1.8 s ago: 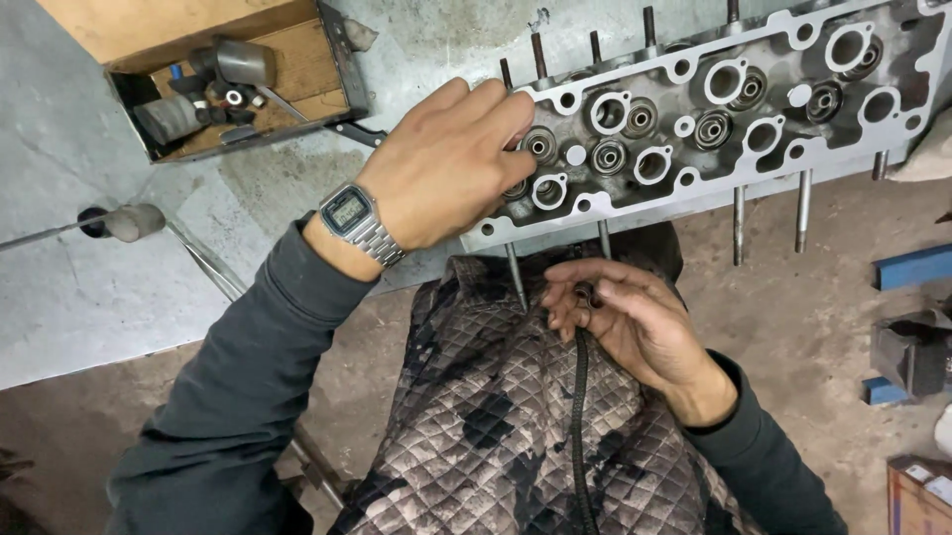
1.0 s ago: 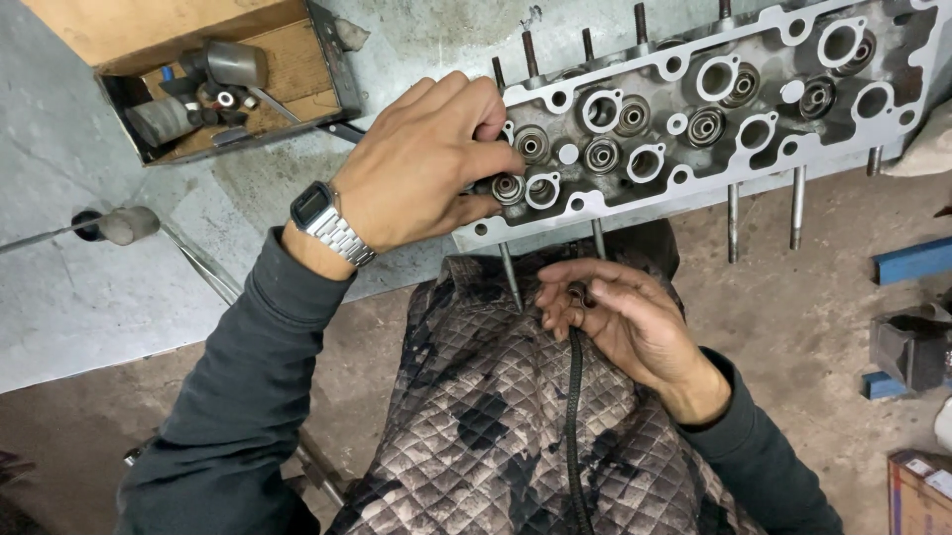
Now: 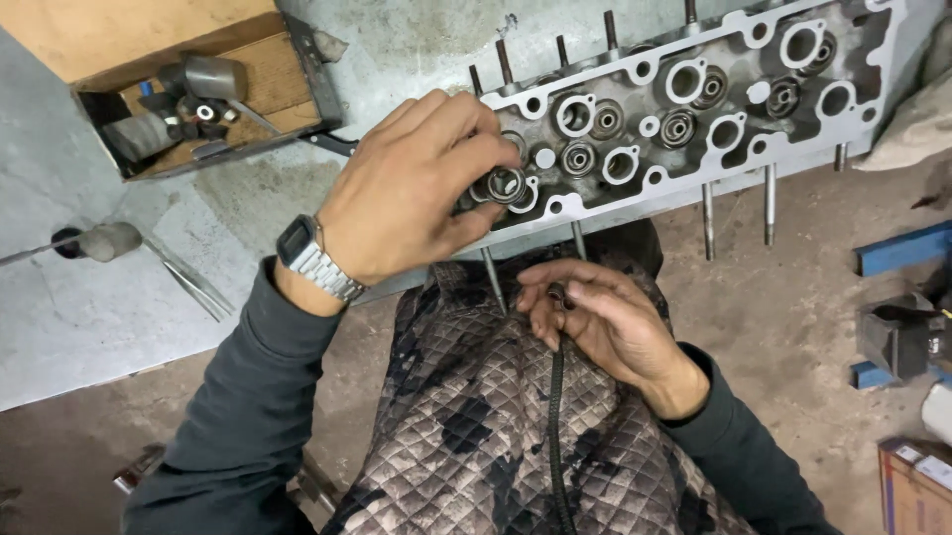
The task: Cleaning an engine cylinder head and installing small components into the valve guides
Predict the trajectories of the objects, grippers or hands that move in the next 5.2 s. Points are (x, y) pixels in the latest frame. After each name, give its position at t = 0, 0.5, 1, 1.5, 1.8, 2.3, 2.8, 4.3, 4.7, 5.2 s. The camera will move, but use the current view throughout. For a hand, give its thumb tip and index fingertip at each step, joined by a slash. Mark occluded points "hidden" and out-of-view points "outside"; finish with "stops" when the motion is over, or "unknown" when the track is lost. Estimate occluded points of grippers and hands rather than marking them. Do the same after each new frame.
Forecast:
metal spring seat ring: (506, 184) (597, 219) hidden hidden hidden hidden hidden hidden hidden (144, 326)
metal spring seat ring: (579, 158) (579, 158) (594, 162) (614, 168) hidden hidden hidden hidden hidden hidden
metal spring seat ring: (782, 97) (782, 97) (782, 97) (782, 97) (782, 97) (782, 97) (782, 97) (651, 284) (354, 358) hidden
left hand: (507, 218)/(509, 169) (584, 247)/(602, 202) (572, 180)/(579, 153) (625, 200)/(637, 142) (702, 181)/(697, 112) (682, 201)/(684, 174) (677, 215)/(666, 166) (623, 302)/(637, 269) (369, 339)/(367, 327) (147, 319)/(147, 321)
right hand: (566, 287)/(526, 278) (603, 270)/(582, 259) (680, 258)/(679, 233) (672, 162)/(707, 129) (709, 182)/(735, 126) (734, 203)/(728, 172) (705, 205)/(699, 192) (663, 297)/(660, 227) (526, 416)/(498, 363) (532, 386)/(516, 356)

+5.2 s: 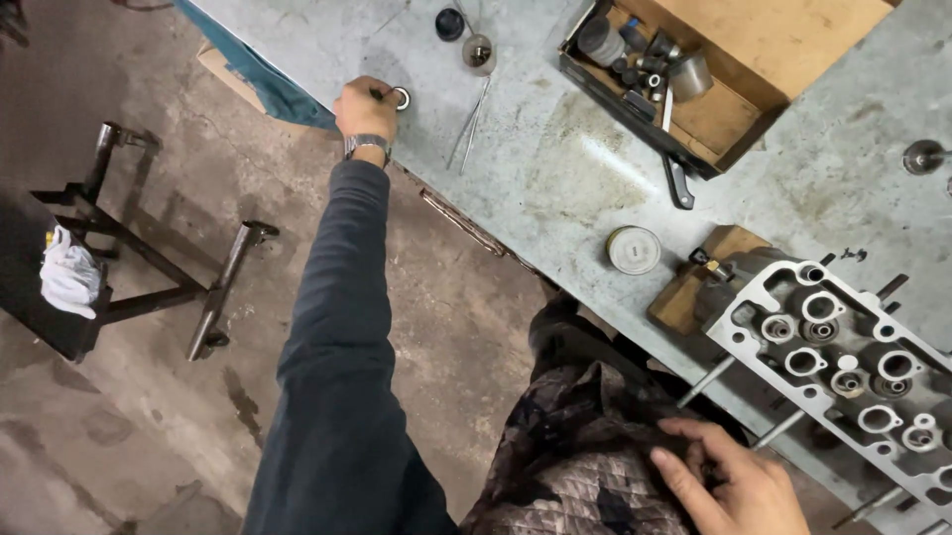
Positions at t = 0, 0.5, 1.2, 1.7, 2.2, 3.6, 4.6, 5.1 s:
small brown valve stem seal: hidden hidden hidden hidden hidden hidden (842, 325) (864, 331)
left hand: (393, 93)/(391, 94) (381, 101)/(373, 73) (354, 82)/(359, 74) (351, 60)/(341, 55) (574, 278)/(585, 264) (868, 336)/(890, 338) (819, 323)/(817, 323) (836, 327)/(841, 322)
right hand: (662, 461)/(663, 428) (654, 446)/(643, 423) (659, 454)/(637, 433) (663, 444)/(641, 436) (743, 432)/(718, 415) (893, 486)/(858, 476) outside outside

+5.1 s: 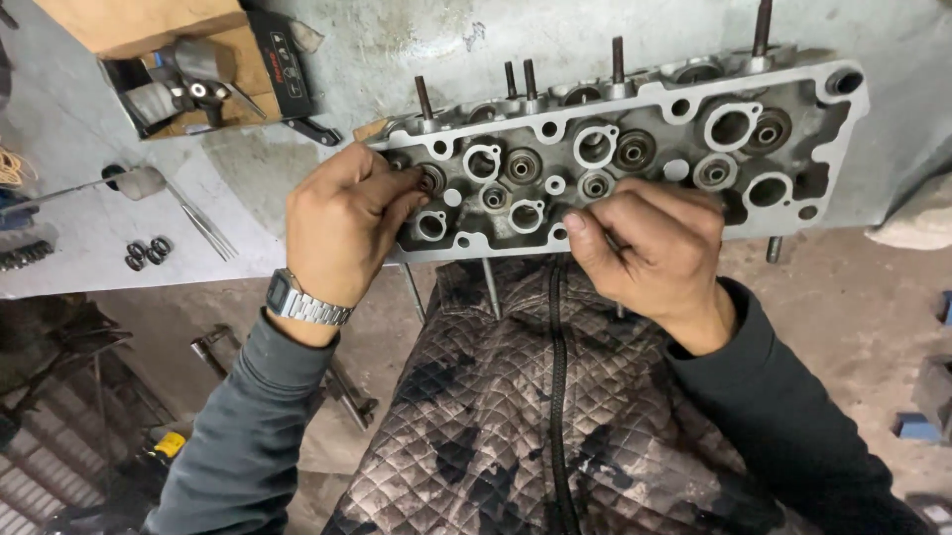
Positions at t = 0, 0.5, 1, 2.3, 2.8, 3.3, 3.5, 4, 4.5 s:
small brown valve stem seal: hidden hidden hidden (540, 349) (524, 253) (511, 169) (521, 169) (533, 168) (534, 165)
small brown valve stem seal: hidden hidden hidden hidden hidden hidden hidden (646, 280) (691, 237)
left hand: (418, 191)/(413, 185) (424, 178)/(399, 209) (423, 179)/(400, 213) (545, 342)/(547, 312) (517, 187)/(526, 167) (517, 169)/(521, 165) (514, 164)/(518, 159) (526, 170)/(521, 158) (522, 170)/(513, 177)
right hand: (572, 209)/(592, 236) (570, 212)/(592, 240) (555, 222)/(581, 241) (594, 313)/(534, 288) (638, 313)/(616, 296) (649, 298)/(636, 253) (658, 294)/(651, 268) (650, 293)/(650, 263) (676, 243)/(705, 220)

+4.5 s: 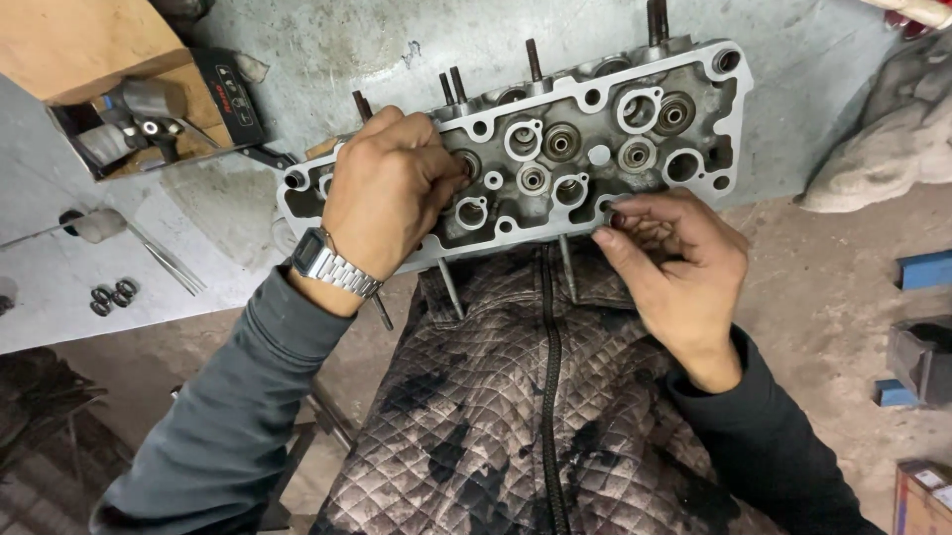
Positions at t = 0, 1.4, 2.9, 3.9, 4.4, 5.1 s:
small brown valve stem seal: (613, 220) (604, 246) (550, 140) stops
left hand: (456, 175)/(447, 182) (599, 267)/(599, 231) (562, 143)/(528, 152) (553, 152)/(543, 165) outside outside
right hand: (601, 227)/(622, 203) (614, 244)/(615, 223) (697, 207)/(684, 190) (680, 184)/(662, 170) (678, 201)/(670, 186) (671, 263)/(665, 253)

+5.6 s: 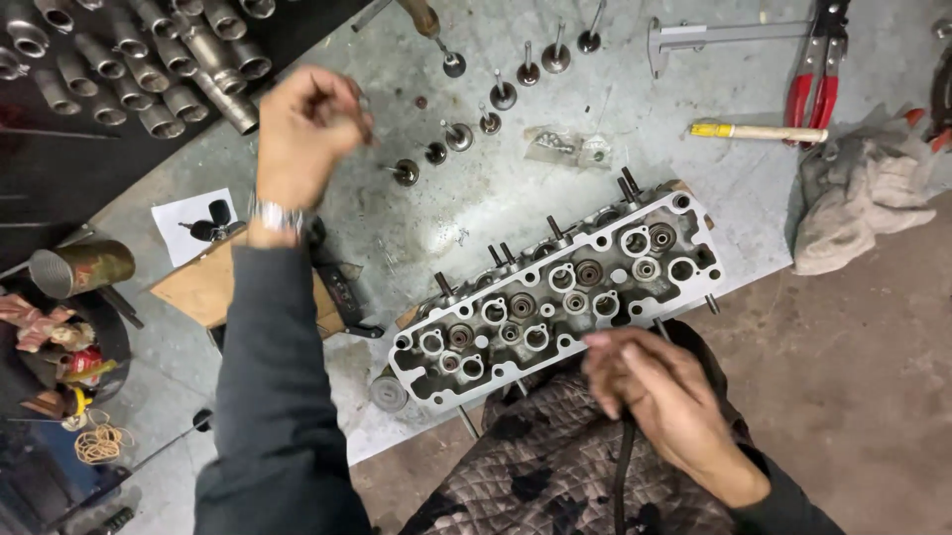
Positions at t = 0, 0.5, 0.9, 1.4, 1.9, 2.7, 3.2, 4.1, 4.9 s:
small brown valve stem seal: hidden hidden hidden hidden hidden hidden hidden (750, 329) (689, 288)
small brown valve stem seal: hidden (687, 424) (799, 440) (878, 340) hidden hidden hidden (792, 347) (780, 338)
left hand: (373, 135)/(364, 119) (424, 119)/(426, 102) (406, 80)/(416, 66) (692, 232)/(697, 222) (676, 239)/(686, 227) (670, 228)/(676, 217) (681, 240)/(671, 253) (772, 360)/(742, 327) (650, 278)/(651, 268)
right hand: (630, 349)/(590, 339) (677, 375)/(665, 420) (813, 412)/(800, 432) (872, 305)/(869, 331) (769, 311)/(764, 256) (719, 301)/(735, 234) (716, 306)/(737, 232) (823, 284)/(721, 306) (763, 315)/(722, 327)

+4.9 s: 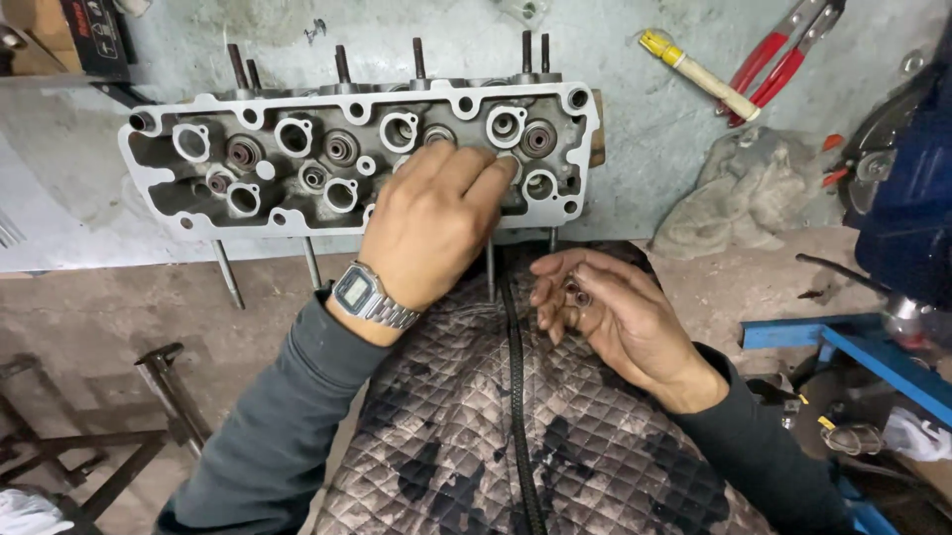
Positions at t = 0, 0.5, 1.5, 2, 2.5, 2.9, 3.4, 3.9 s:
small brown valve stem seal: (528, 210) (510, 171) stops
small brown valve stem seal: (573, 285) (599, 278) (597, 260) (499, 213) (407, 170) (413, 173) stops
small brown valve stem seal: (583, 299) (609, 289) (608, 270) (524, 323) (498, 304) (501, 309) (506, 307) (490, 323)
left hand: (492, 178)/(498, 165) (507, 165)/(492, 183) (524, 170)/(506, 184) (508, 317)/(504, 310) (414, 178)/(388, 170) (414, 181)/(397, 180) (404, 178)/(388, 200) (408, 213)/(403, 190)
right hand: (581, 269)/(538, 266) (599, 252)/(556, 252) (621, 225)/(550, 230) (534, 289)/(479, 269) (503, 294)/(471, 293) (507, 298)/(478, 294) (512, 293)/(476, 294) (487, 319)/(454, 292)

